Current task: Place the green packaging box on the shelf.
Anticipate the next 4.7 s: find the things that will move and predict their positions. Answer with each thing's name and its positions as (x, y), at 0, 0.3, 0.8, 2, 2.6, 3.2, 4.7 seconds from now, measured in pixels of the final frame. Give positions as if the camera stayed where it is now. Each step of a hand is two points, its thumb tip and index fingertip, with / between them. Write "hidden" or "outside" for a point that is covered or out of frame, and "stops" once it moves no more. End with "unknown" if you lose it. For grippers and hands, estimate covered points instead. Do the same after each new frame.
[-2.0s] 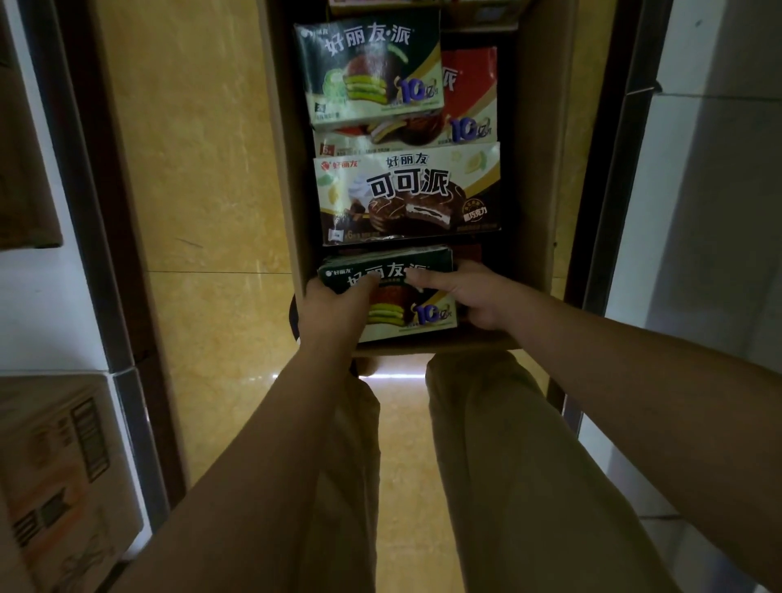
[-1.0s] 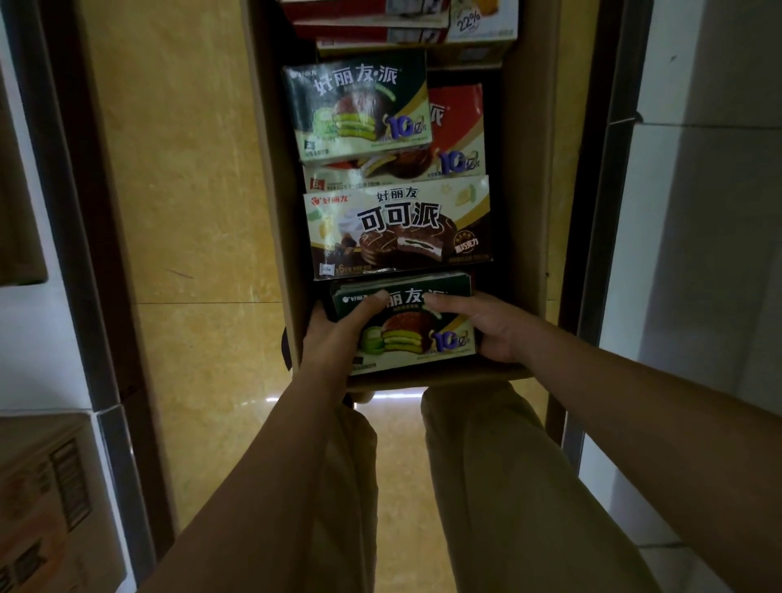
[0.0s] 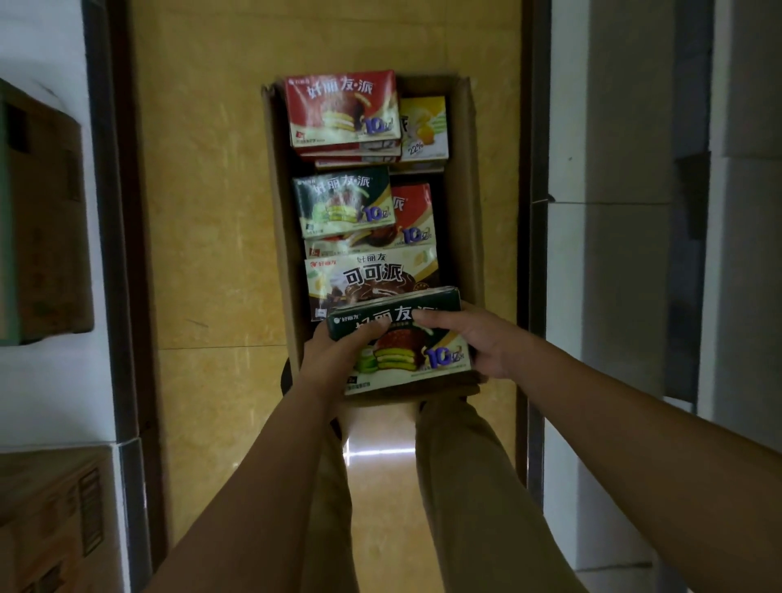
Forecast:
stack of green pie boxes: (398, 342) (399, 316) (434, 202) hidden hidden hidden hidden
left hand: (391, 328)/(370, 314) (389, 296)/(368, 280) (445, 133)/(396, 131) unknown
right hand: (412, 323)/(411, 313) (420, 297)/(412, 286) (496, 154)/(465, 154) unknown

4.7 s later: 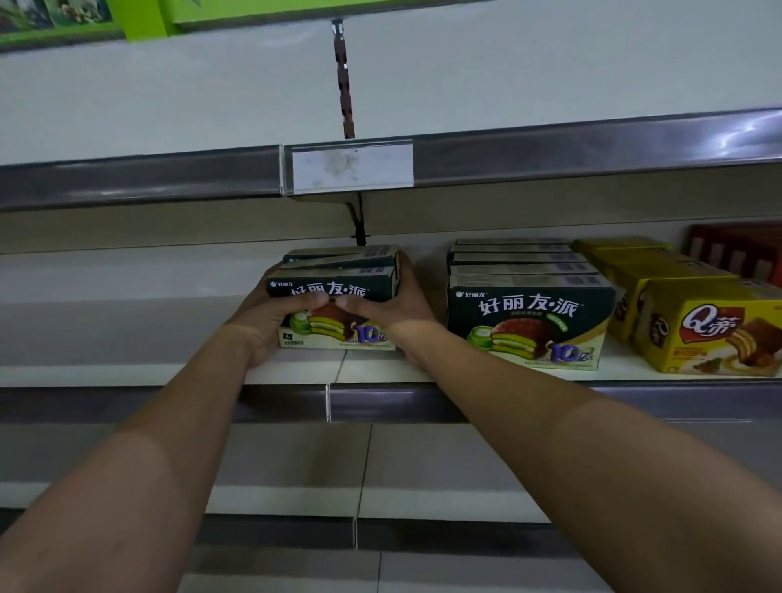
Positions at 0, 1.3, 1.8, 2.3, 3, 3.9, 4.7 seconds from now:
left hand: (333, 304)/(328, 272) (307, 294)/(269, 267) (212, 376)/(171, 299) outside/(15, 585) outside outside outside
right hand: (333, 305)/(377, 259) (323, 272)/(382, 249) (245, 340)/(326, 248) outside/(164, 518) outside outside outside

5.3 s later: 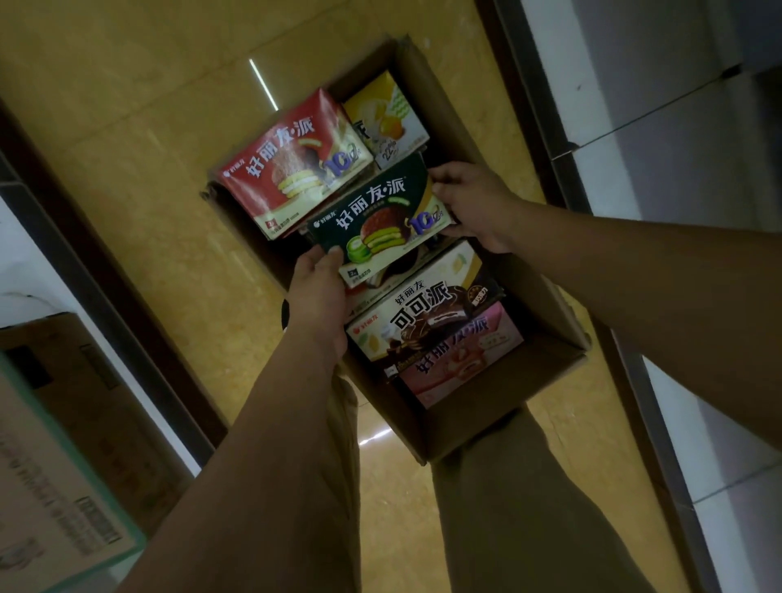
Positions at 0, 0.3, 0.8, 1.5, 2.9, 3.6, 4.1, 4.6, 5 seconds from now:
green pie box: (381, 221) (406, 178) hidden hidden hidden hidden hidden hidden hidden
small red pie box: (295, 163) (295, 163) (295, 163) (328, 139) hidden hidden hidden hidden hidden
left hand: (337, 254)/(332, 247) (352, 218)/(348, 206) outside (365, 201)/(284, 132) unknown
right hand: (433, 186)/(424, 178) (471, 158)/(463, 138) outside unknown

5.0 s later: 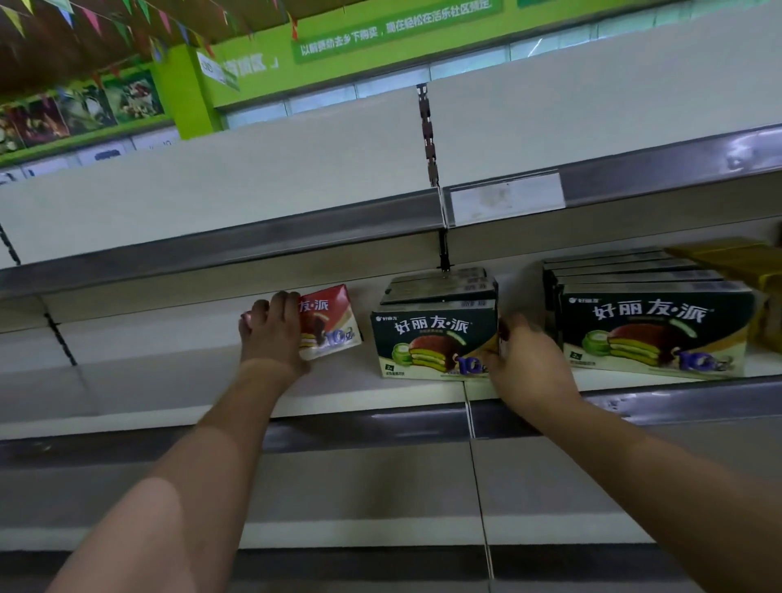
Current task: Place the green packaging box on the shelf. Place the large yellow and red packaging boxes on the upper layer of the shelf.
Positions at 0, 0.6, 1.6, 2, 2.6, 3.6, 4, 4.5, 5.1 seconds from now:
small red pie box: (310, 324) (330, 319) (319, 335) hidden hidden hidden hidden hidden hidden
left hand: (310, 370)/(294, 299) (321, 356)/(324, 294) (210, 591)/(195, 555) outside outside outside outside outside outside
right hand: (485, 350)/(496, 329) (463, 357)/(497, 330) (451, 362)/(511, 327) unknown

